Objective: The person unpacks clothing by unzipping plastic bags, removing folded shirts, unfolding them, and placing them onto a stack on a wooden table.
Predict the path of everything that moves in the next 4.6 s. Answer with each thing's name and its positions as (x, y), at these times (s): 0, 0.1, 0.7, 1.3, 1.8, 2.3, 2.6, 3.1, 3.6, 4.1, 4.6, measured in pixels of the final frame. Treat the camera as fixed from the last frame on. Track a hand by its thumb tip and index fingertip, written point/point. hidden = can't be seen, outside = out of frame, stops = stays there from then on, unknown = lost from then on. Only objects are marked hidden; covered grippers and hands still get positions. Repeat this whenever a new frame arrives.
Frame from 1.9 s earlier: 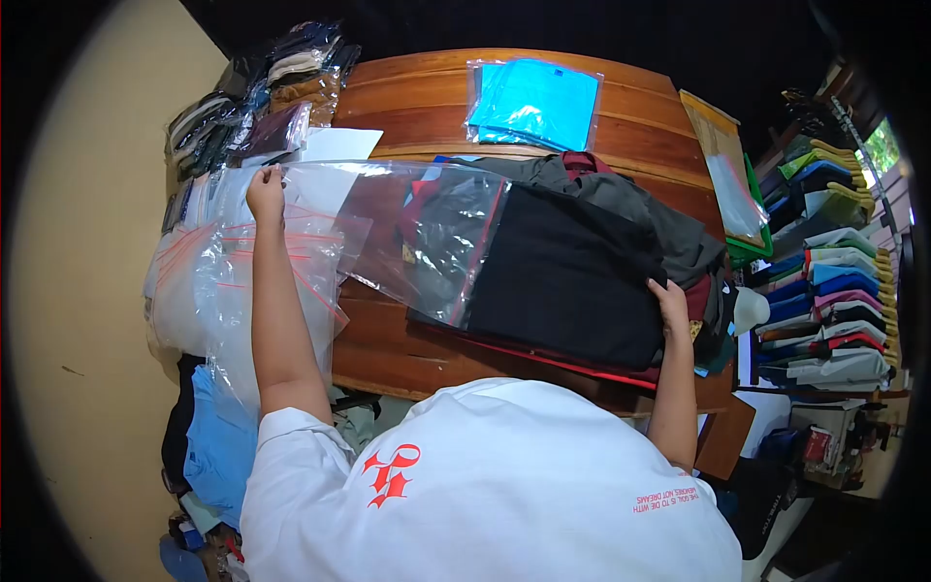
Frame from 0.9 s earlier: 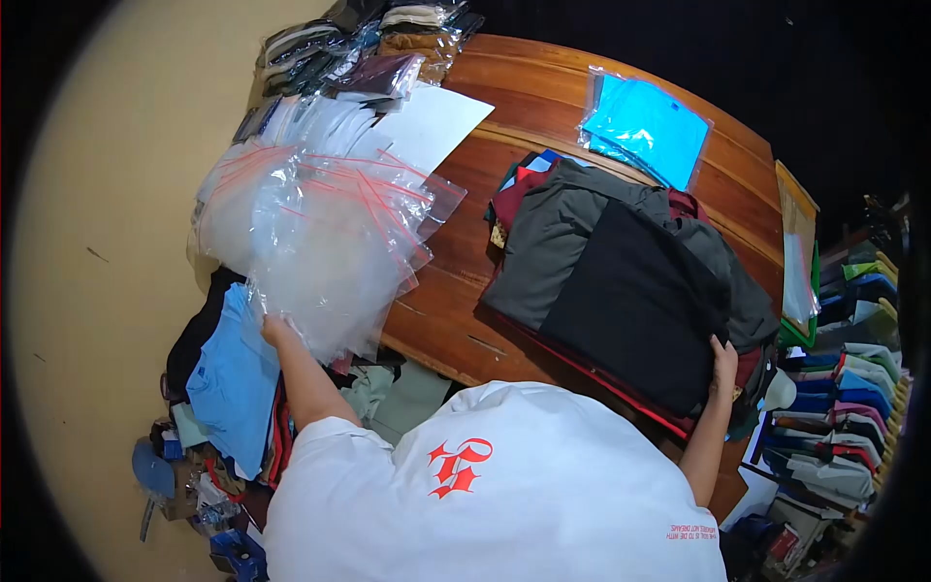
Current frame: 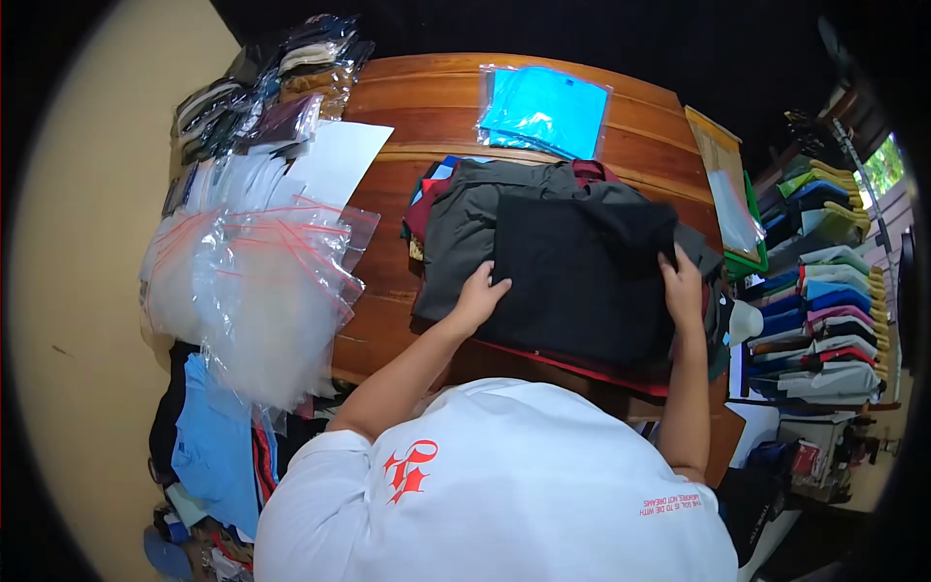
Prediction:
black T-shirt: (585, 279) (586, 270) (555, 246) (554, 250) (554, 258) (553, 281) (559, 353) (558, 358) (553, 339) (556, 338) (563, 333)
left hand: (509, 283)/(497, 267) (516, 305)/(509, 284) (486, 309)/(484, 302) (471, 290)/(460, 285) (487, 303)/(483, 286) (485, 333)/(490, 301) (527, 359)/(530, 337) (535, 385)/(523, 356) (495, 354)/(500, 308) (474, 345)/(478, 318) (461, 353)/(463, 296)
right hand: (662, 254)/(664, 238) (665, 222)/(662, 201) (620, 234)/(629, 229) (603, 308)/(614, 312) (605, 302)/(595, 295) (628, 354)/(609, 326) (618, 384)/(582, 327) (627, 407)/(585, 348) (642, 380)/(614, 328) (656, 384)/(640, 335) (679, 379)/(662, 335)

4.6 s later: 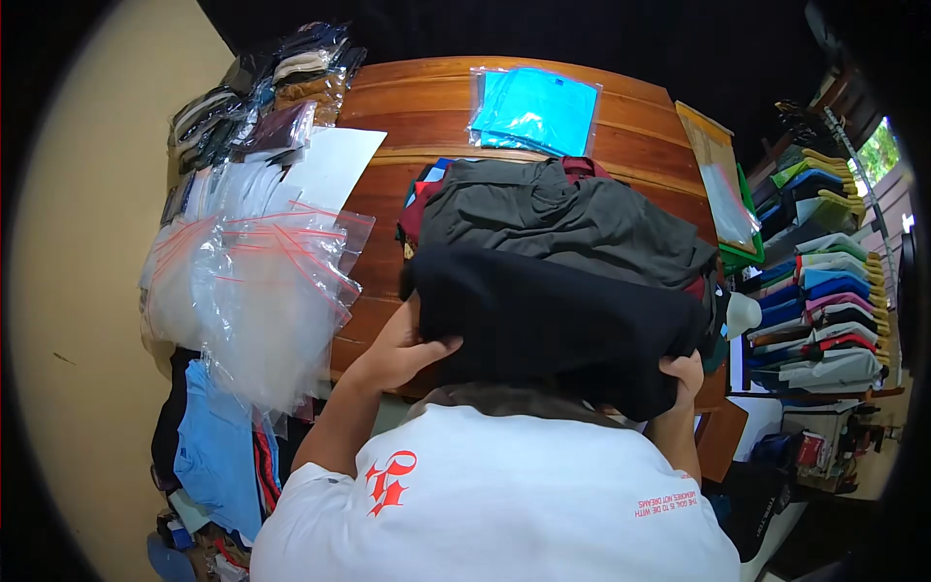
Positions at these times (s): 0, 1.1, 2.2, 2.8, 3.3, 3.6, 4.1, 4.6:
black T-shirt: (553, 323) (529, 298) (526, 327) (533, 319) (568, 280) (587, 140) (567, 222) (566, 244)
left hand: (452, 345)/(454, 290) (344, 268)/(333, 223) (235, 268)/(188, 243) (225, 269)/(181, 243) (294, 145)/(266, 120) (387, 15)/(362, 3) (402, 250)/(391, 230) (395, 270)/(386, 259)
right hand: (673, 366)/(654, 322) (749, 318)/(748, 292) (817, 346)/(812, 321) (826, 351)/(827, 334) (842, 297)/(844, 285) (822, 182)/(829, 187) (713, 312)/(723, 312) (696, 324)/(694, 319)

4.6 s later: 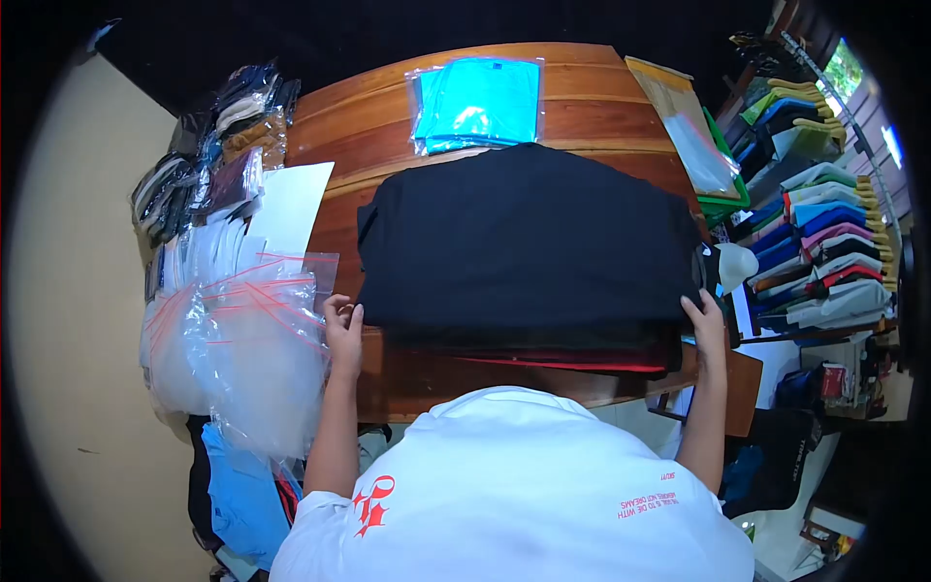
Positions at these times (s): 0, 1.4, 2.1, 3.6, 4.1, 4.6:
black T-shirt: (527, 244) (526, 259) (509, 254) (562, 274) stops
turquoise shirt in a zip bag: (486, 99) (486, 99) (486, 99) (483, 98) (466, 186) (471, 290)
left hand: (361, 309)/(349, 300) (402, 322)/(394, 296) (428, 280)/(417, 249) (422, 280)/(416, 248) (421, 282)/(414, 252) (403, 294)/(404, 275)
right hand: (683, 299)/(681, 292) (681, 318)/(681, 313) (602, 255)/(617, 223) (482, 133)/(479, 120) (481, 206)/(471, 195) (551, 512)/(532, 460)

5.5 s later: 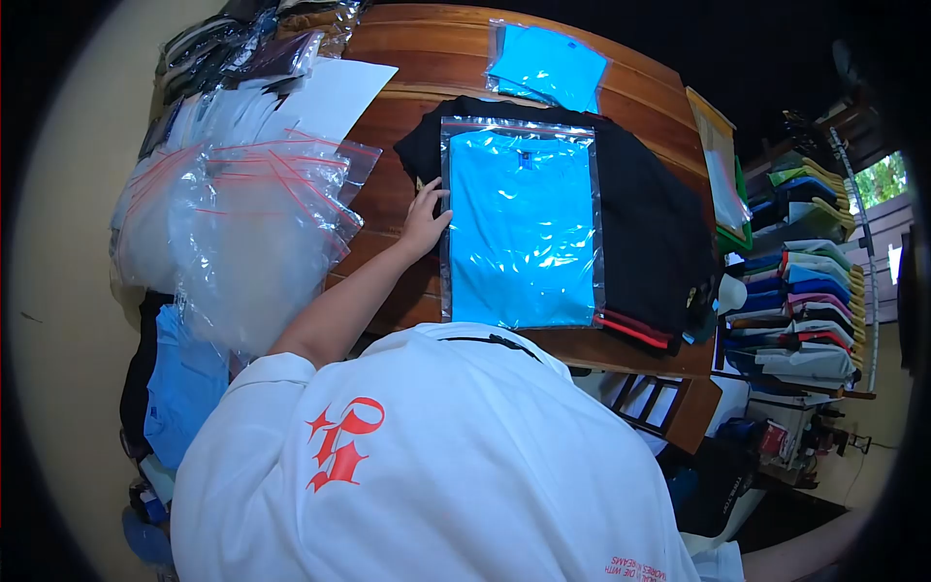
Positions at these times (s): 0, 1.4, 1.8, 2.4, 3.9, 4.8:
turquoise shirt in a zip bag: (521, 226) (518, 173) (515, 186) (634, 172) (493, 206) (490, 211)
left hand: (451, 213)/(448, 195) (571, 233)/(569, 219) (532, 255)/(539, 251) (606, 570)/(605, 551) (557, 269)/(548, 271) (551, 273)/(543, 280)
right hand: (757, 477)/(738, 456) (830, 389)/(825, 389) (820, 362)/(818, 363) (731, 274)/(726, 272) (559, 272)/(562, 277) (549, 284)/(557, 295)

